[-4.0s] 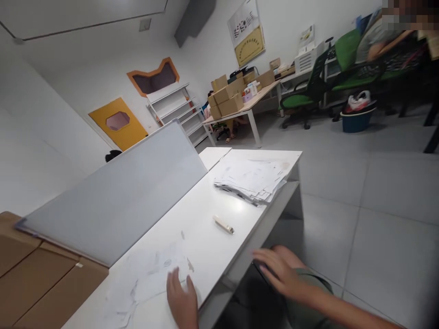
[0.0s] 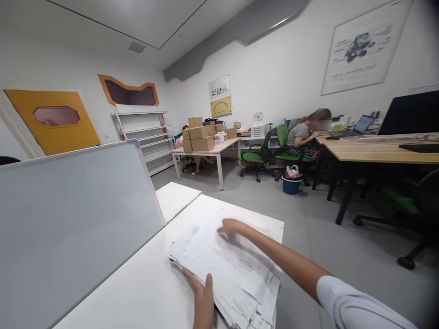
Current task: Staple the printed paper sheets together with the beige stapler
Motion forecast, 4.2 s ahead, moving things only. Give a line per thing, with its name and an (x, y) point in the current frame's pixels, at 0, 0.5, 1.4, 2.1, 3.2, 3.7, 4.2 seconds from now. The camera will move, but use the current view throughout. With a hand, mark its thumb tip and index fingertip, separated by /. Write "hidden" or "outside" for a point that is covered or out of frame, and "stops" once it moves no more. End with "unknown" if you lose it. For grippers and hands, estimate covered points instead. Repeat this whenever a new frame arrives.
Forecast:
thick stack of printed papers: (226, 274) (218, 279) (228, 278) (231, 277) (225, 262) (237, 264) (237, 264)
set of printed sheets with oval stamp: (226, 258) (215, 272) (225, 277) (235, 267) (231, 249) hidden hidden
left hand: (202, 273)/(181, 271) (196, 275)/(177, 271) (192, 278)/(177, 275) (185, 272)/(168, 274) (200, 221)/(198, 223) unknown
right hand: (213, 227)/(217, 221) (176, 238)/(182, 239) (175, 249)/(183, 251) (313, 293)/(306, 292) (259, 262)/(274, 252) outside outside

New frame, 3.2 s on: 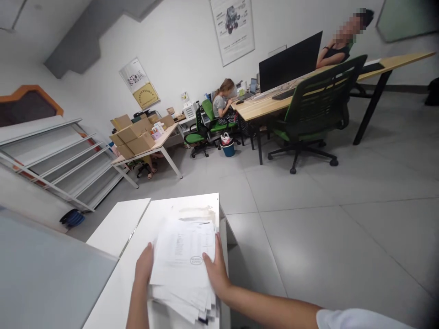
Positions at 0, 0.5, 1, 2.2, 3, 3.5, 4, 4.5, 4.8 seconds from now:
right hand: (204, 253)/(216, 233) outside/(244, 307) outside outside outside outside outside outside outside

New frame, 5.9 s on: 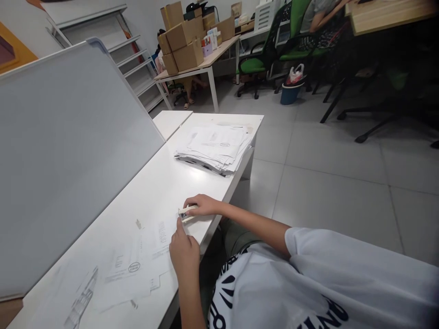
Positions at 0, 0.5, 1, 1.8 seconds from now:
left hand: (186, 237)/(179, 219) (187, 239)/(184, 225) (198, 239)/(196, 227) (195, 241)/(193, 228)
right hand: (187, 214)/(184, 211) (188, 220)/(184, 214) (190, 223)/(186, 219) (192, 222)/(190, 223)

